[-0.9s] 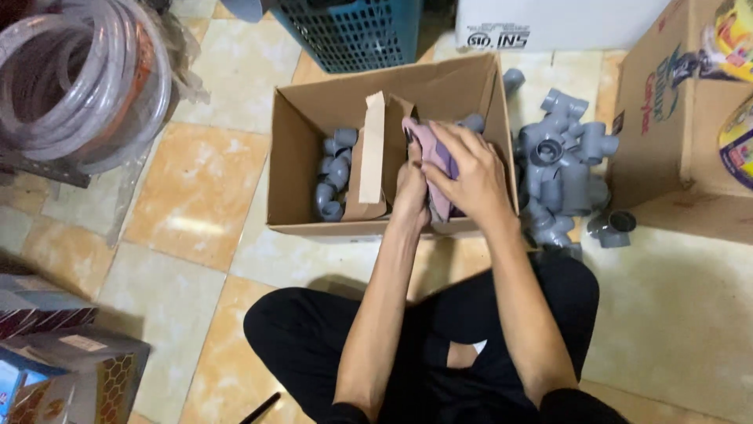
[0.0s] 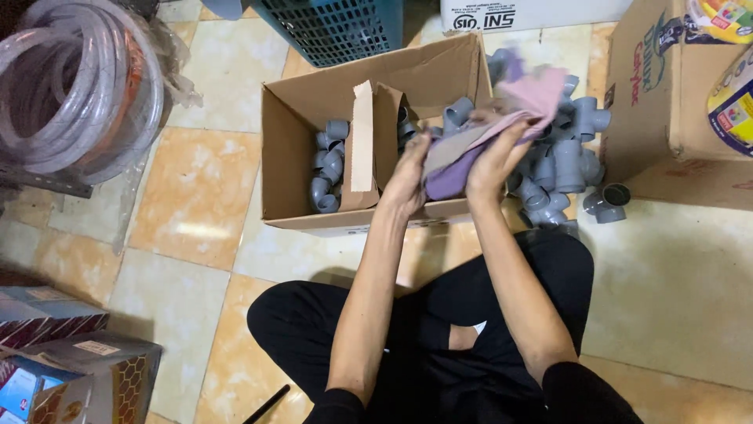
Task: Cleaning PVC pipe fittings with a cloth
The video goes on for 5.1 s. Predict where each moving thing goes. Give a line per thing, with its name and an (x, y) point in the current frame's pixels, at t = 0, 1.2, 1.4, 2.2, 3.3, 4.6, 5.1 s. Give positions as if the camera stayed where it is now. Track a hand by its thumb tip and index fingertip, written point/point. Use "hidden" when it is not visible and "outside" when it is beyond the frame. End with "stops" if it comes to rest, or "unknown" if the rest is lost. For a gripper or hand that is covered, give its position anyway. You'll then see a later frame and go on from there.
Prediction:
pink and purple cloth: (488, 135) (466, 144) (486, 136) (446, 176) (438, 183) (489, 96) (460, 80)
gray PVC pipe fitting: hidden (450, 125) (441, 144) (421, 125) (430, 121) (444, 123) (434, 123)
left hand: (425, 130)/(429, 131) (454, 138)/(458, 138) (459, 140)/(452, 130) (401, 127)/(411, 132) (409, 122)/(417, 112) (426, 137)/(430, 139) (427, 133)/(431, 129)
right hand: (522, 120)/(518, 103) (462, 131)/(466, 123) (490, 118)/(491, 115) (445, 137)/(450, 167) (438, 141)/(440, 96) (509, 103)/(489, 106) (458, 122)/(473, 72)

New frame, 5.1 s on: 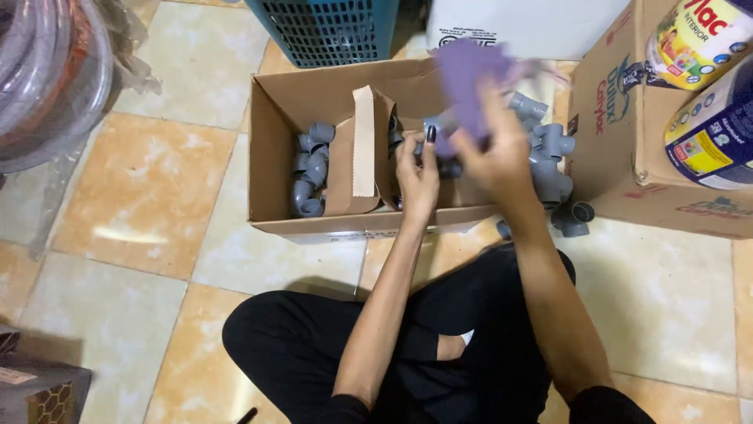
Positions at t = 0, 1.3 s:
pink and purple cloth: (471, 92) (461, 153)
gray PVC pipe fitting: (435, 132) (450, 135)
left hand: (430, 141)/(430, 138) (447, 137)/(452, 123)
right hand: (466, 131)/(484, 85) (457, 119)/(460, 147)

